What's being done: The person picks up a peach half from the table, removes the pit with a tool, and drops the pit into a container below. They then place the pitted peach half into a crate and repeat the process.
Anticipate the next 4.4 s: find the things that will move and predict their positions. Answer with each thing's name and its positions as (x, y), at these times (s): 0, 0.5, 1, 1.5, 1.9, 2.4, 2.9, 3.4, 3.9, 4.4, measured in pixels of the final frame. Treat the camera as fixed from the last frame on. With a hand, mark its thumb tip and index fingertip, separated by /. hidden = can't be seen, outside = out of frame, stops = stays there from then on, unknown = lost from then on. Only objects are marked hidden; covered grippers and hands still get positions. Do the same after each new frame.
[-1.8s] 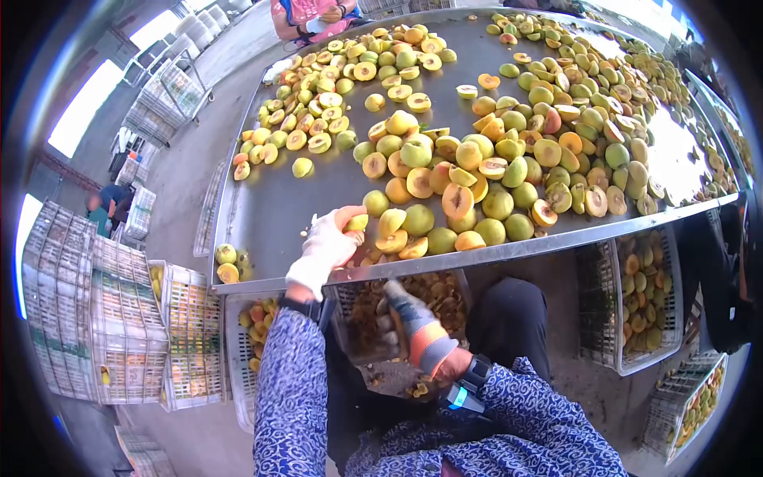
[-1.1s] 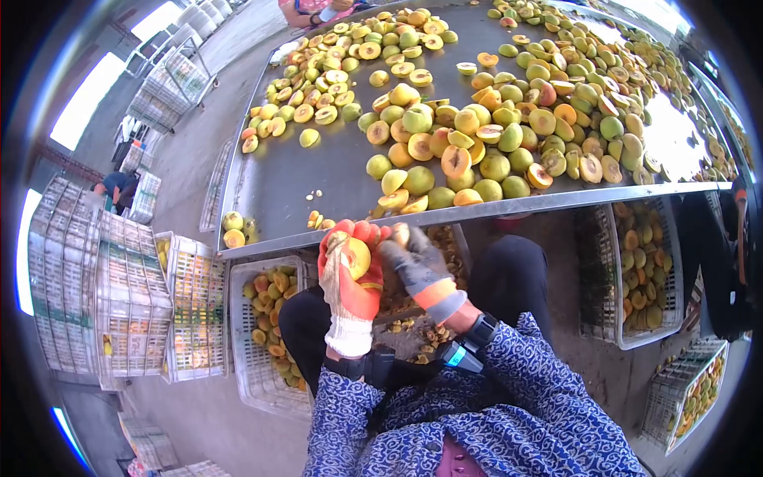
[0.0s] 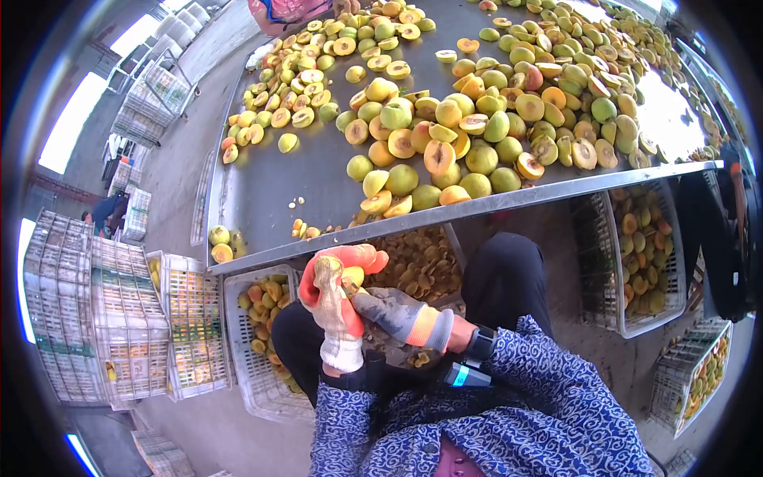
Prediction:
metal pitting tool: (355, 291) (372, 274) (373, 267) (354, 270) (382, 256) (370, 251) (359, 255) (360, 275) (350, 288) (357, 287)
yellow-green peach half: (352, 278) (363, 252) (360, 242) (327, 251) hidden hidden hidden hidden hidden hidden
yellow-green peach half: (360, 168) (360, 168) (360, 168) (360, 168) (360, 168) (342, 170) (330, 251) (350, 265) (351, 278) (359, 272)
left hand: (325, 260)/(355, 253) (353, 237)/(373, 235) (372, 229)/(382, 230) (283, 217)/(313, 229) (287, 216)/(288, 197) (341, 173)/(338, 153) (297, 232)/(314, 213) (328, 243)/(347, 233) (329, 252)/(351, 250) (339, 238)/(368, 250)
right hand: (352, 302)/(345, 306) (370, 307)/(352, 290) (368, 291)/(358, 290) (371, 260)/(379, 297) (377, 252)/(372, 280) (374, 247)/(366, 276) (356, 270)/(356, 275) (351, 286)/(353, 287) (351, 286)/(349, 316) (357, 286)/(363, 316)

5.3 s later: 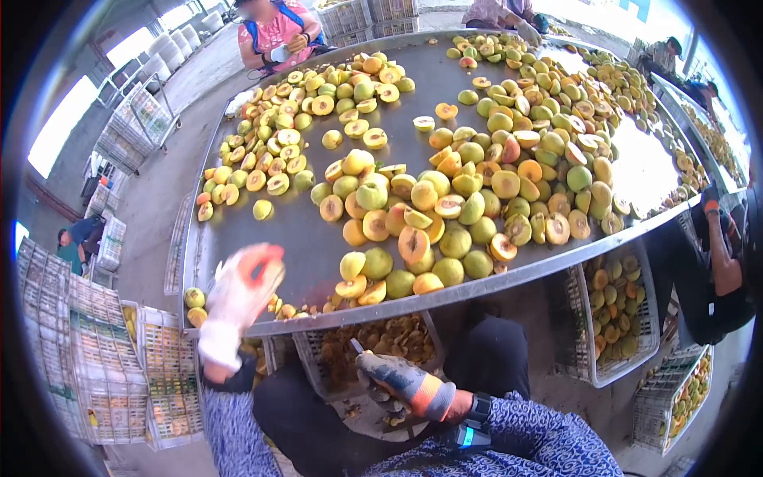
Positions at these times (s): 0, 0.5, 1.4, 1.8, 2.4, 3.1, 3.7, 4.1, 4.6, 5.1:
metal pitting tool: (360, 349) (406, 308) (384, 330) (383, 335) (373, 342) (358, 351) (353, 359) (347, 373) (333, 394) (337, 404)
yellow-orange peach half: hidden hidden (308, 254) (359, 368) (324, 377) (329, 379) (336, 387) (318, 391) (322, 400) (325, 404)
bunch of peach halves: (347, 173) (361, 164) (333, 267) stops
left hand: (278, 269)/(274, 259) (386, 138)/(382, 122) (319, 260)/(317, 222) (361, 366)/(363, 320) (303, 364)/(320, 347) (318, 380)/(319, 352) (314, 370)/(316, 351) (282, 385)/(297, 358) (285, 391)/(306, 367) (297, 389)/(319, 373)
right hand: (365, 356)/(365, 383) (404, 309)/(395, 328) (382, 328)/(376, 349) (374, 332)/(362, 330) (356, 351)/(353, 350) (338, 368)/(345, 362) (339, 370)/(344, 368) (335, 385)/(339, 381) (331, 409)/(336, 400) (336, 423)/(327, 412)

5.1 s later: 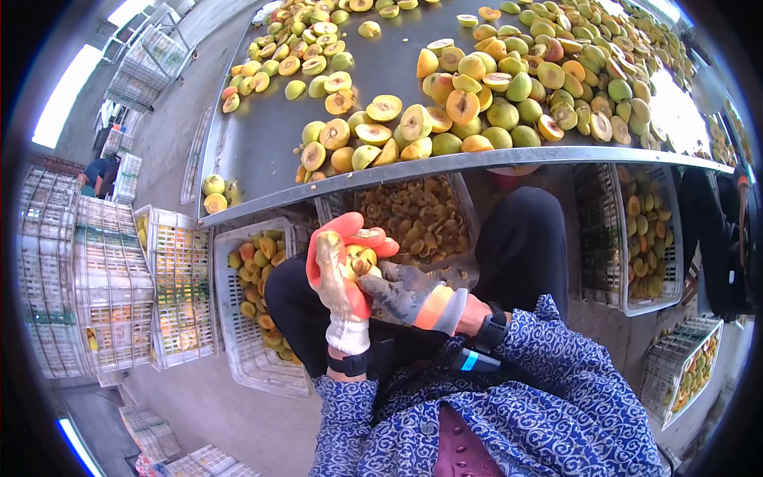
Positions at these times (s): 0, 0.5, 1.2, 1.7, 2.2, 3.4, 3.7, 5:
metal pitting tool: (370, 272) (374, 253) (383, 259) (385, 250) (385, 240) (408, 254) (385, 248) (409, 155)
yellow-orange peach half: (359, 260) (366, 240) (377, 242) (382, 233) (384, 220) (379, 232) (377, 236) hidden
left hand: (327, 236)/(355, 221) (339, 223)/(357, 202) (359, 215)/(378, 214) (356, 203)/(388, 209) (342, 192)/(386, 199) (410, 222)/(412, 215) (349, 207)/(383, 211) (326, 145)/(319, 136)
right hand: (367, 296)/(356, 284) (362, 256)/(370, 279) (370, 277)/(363, 256) (375, 271)/(368, 254) (381, 262)/(372, 239) (389, 281)/(378, 269) (379, 278)/(370, 264) (402, 159)/(394, 184)

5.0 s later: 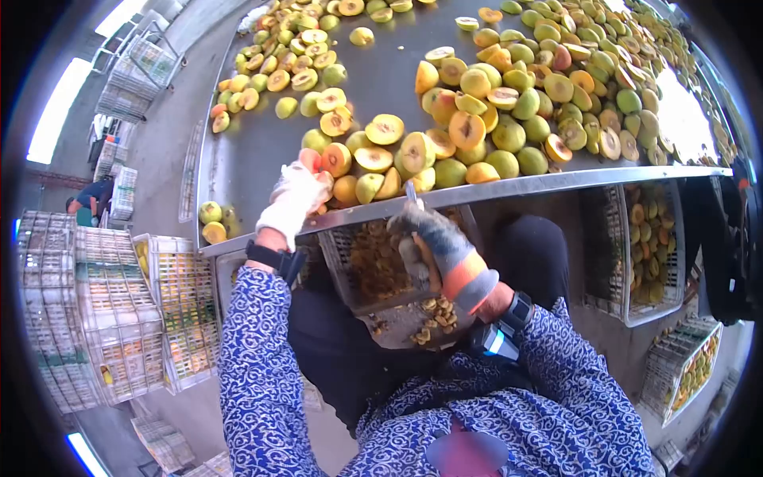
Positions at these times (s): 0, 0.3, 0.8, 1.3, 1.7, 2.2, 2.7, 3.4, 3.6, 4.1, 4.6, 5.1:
metal pitting tool: (414, 203) (413, 213) (405, 244) (383, 291) (384, 288) (391, 292) (396, 276) (382, 276) (381, 282) (419, 240) hidden hidden
yellow-orange peach half: (322, 182) (367, 231) (363, 277) (376, 289) (380, 284) (389, 284) (401, 258) (379, 256) (378, 264) (215, 269) hidden hidden
left hand: (323, 176)/(315, 164) (354, 207)/(351, 181) (320, 254)/(348, 230) (332, 271)/(358, 241) (338, 268)/(356, 236) (360, 262)/(371, 232) (378, 240)/(383, 210) (357, 247)/(369, 216) (349, 256)/(376, 225) (201, 249)/(195, 236) (317, 282)/(305, 268) (353, 220)/(345, 208)
right hand: (407, 210)/(398, 233) (392, 224)/(388, 219) (383, 268)/(385, 250) (378, 305)/(371, 296) (381, 305)/(371, 297) (389, 311)/(368, 306) (407, 309)/(390, 290) (392, 311)/(372, 293) (385, 305)/(390, 308) (406, 250)/(414, 277) (434, 340)/(431, 333) (433, 335)/(431, 329)

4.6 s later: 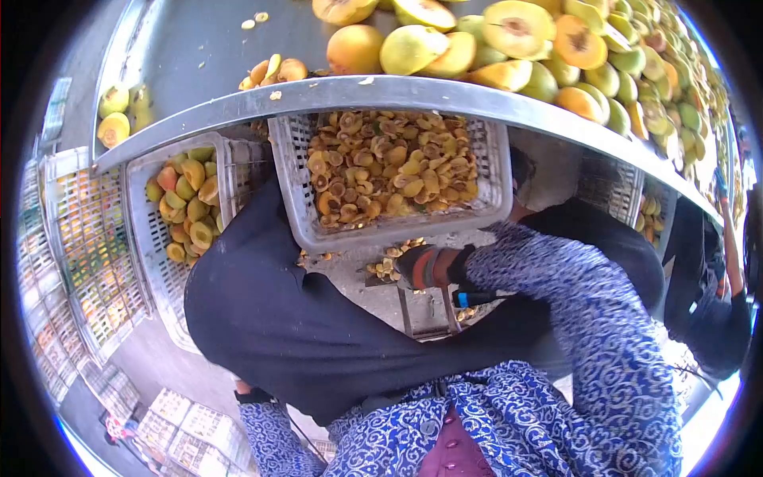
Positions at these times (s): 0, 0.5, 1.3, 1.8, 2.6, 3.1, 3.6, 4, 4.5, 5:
metal pitting tool: hidden hidden hidden hidden (414, 274) (498, 195) (490, 228) (490, 226) (484, 216) (516, 190)
yellow-green peach half: outside outside outside outside outside outside (472, 241) (477, 235) (452, 230) (489, 212)
left hand: (259, 199)/(242, 177) (319, 109)/(310, 91) (310, 115)/(302, 98) (251, 302)/(238, 286) outside unknown
right hand: (404, 281)/(399, 270) (399, 270)/(394, 260) (401, 265)/(398, 255) (397, 268)/(406, 225) (425, 287)/(419, 260) (485, 256)/(457, 237) (484, 277)/(460, 234) (489, 283)/(456, 231) (489, 247)/(436, 247) (511, 200)/(467, 201)

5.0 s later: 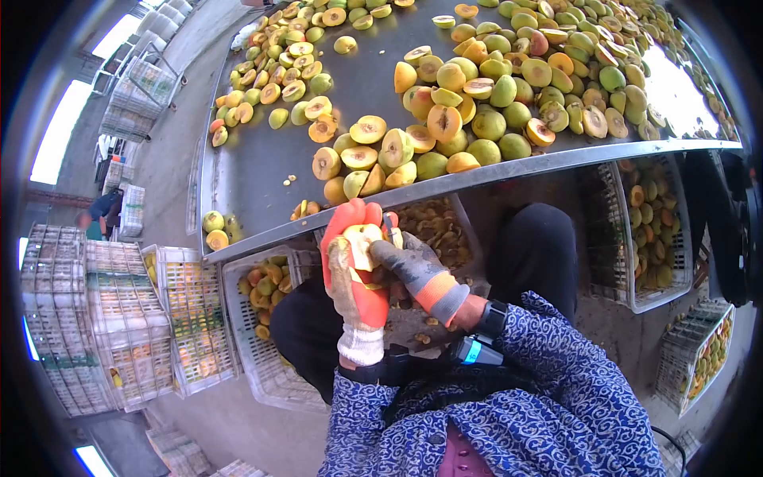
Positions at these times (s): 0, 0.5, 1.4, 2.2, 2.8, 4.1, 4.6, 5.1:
metal pitting tool: (393, 235) (385, 234) (377, 268) (374, 270) (370, 264) (370, 256) (375, 246) (388, 224)
yellow-green peach half: (362, 246) (351, 260) (364, 262) (365, 260) (362, 251) (332, 240) hidden hidden
left hand: (330, 249)/(345, 211) (339, 246)/(337, 233) (341, 248)/(341, 241) (346, 234)/(367, 229) (355, 235)/(361, 222) (286, 222)/(315, 208) (222, 232)/(210, 218) (320, 162)/(321, 138)
right hand: (378, 239)/(376, 248) (379, 262)/(380, 256) (371, 277)/(378, 278) (368, 268)/(365, 293) (365, 271)/(358, 281) (377, 260)/(387, 299) (373, 243)/(374, 276) (371, 231)/(370, 240)

